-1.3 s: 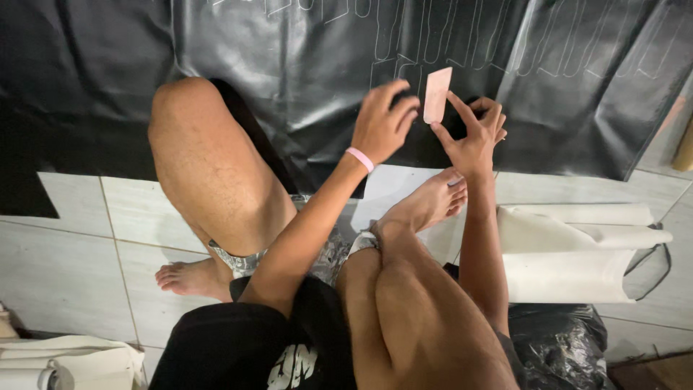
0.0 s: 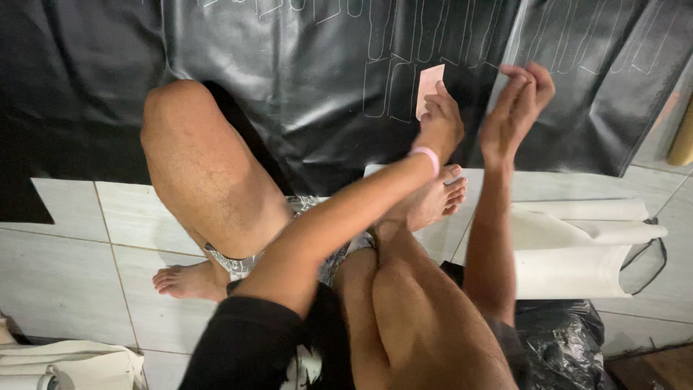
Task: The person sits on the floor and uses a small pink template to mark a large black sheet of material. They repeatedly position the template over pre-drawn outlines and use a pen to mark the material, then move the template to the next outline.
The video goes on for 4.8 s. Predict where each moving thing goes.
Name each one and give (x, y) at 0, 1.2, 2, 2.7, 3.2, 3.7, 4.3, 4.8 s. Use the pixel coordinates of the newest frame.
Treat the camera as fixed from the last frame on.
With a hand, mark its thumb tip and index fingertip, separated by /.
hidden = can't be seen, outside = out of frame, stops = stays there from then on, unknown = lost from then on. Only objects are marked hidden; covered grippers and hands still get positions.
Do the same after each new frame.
small pink template: (430, 91) (432, 92) (464, 101) (452, 97) (453, 98) (454, 98) (452, 96) (448, 97)
thin marking pen: (495, 67) hidden hidden hidden hidden hidden hidden (459, 68)
left hand: (436, 108)/(440, 81) (430, 102)/(436, 92) (454, 120)/(462, 120) (417, 109)/(441, 95) (417, 109)/(443, 96) (420, 108)/(444, 95) (448, 113)/(456, 101) (443, 114)/(455, 98)
right hand: (514, 78)/(508, 69) (469, 111)/(454, 96) (497, 124)/(498, 119) (451, 132)/(464, 107) (454, 130)/(466, 108) (455, 132)/(465, 107) (482, 122)/(465, 110) (470, 94)/(470, 89)

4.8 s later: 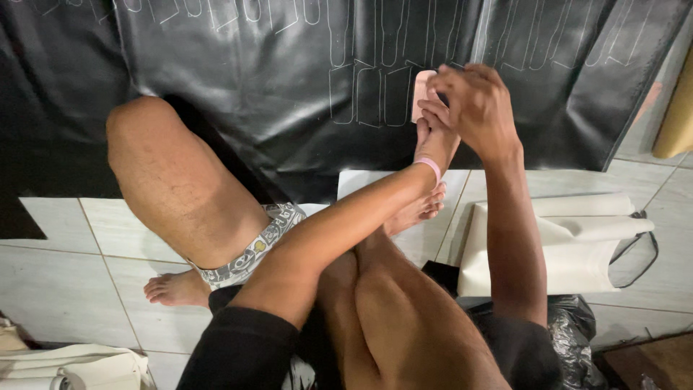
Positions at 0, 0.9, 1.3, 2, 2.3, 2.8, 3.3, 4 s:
small pink template: (423, 95) (421, 98) (450, 98) stops
thin marking pen: (424, 68) (430, 129) hidden hidden hidden hidden (447, 127) (475, 74)
left hand: (419, 112)/(431, 95) (412, 113)/(416, 108) (440, 150)/(441, 139) (413, 121)/(436, 102) (416, 120)/(434, 100) (446, 121)/(445, 102) (446, 121)/(456, 107) (456, 127)/(455, 106)
right hand: (438, 94)/(438, 88) (455, 141)/(445, 139) (476, 129)/(480, 115) (448, 134)/(460, 104) (446, 134)/(461, 104) (463, 122)/(479, 94) (466, 131)/(454, 128) (501, 80)/(492, 78)

